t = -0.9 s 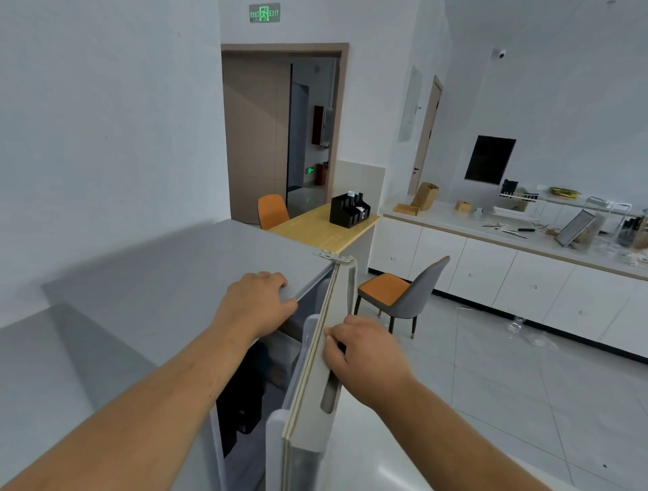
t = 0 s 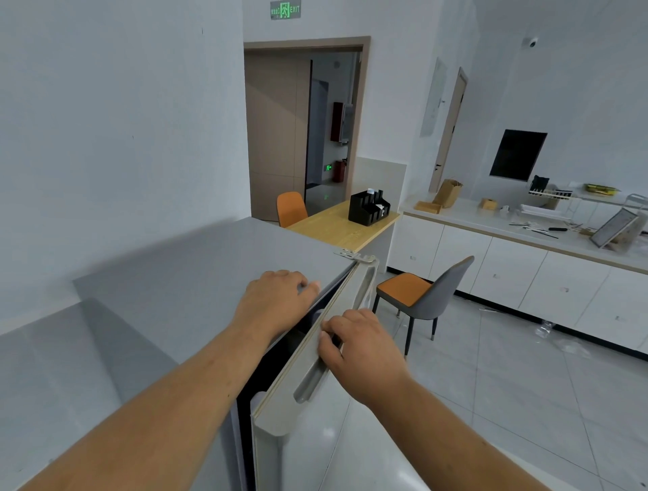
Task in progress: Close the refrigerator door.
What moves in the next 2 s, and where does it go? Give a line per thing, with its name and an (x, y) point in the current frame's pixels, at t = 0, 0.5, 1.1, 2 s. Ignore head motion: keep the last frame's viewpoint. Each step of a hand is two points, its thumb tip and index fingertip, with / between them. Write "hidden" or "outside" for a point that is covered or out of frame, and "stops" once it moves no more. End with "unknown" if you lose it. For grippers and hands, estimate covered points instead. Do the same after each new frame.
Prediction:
white refrigerator door: (312, 390) (300, 390) (294, 386) (296, 383)
right hand: (321, 330)/(320, 336) (313, 327)/(313, 330) (308, 325)/(312, 333) (319, 320)/(324, 307)

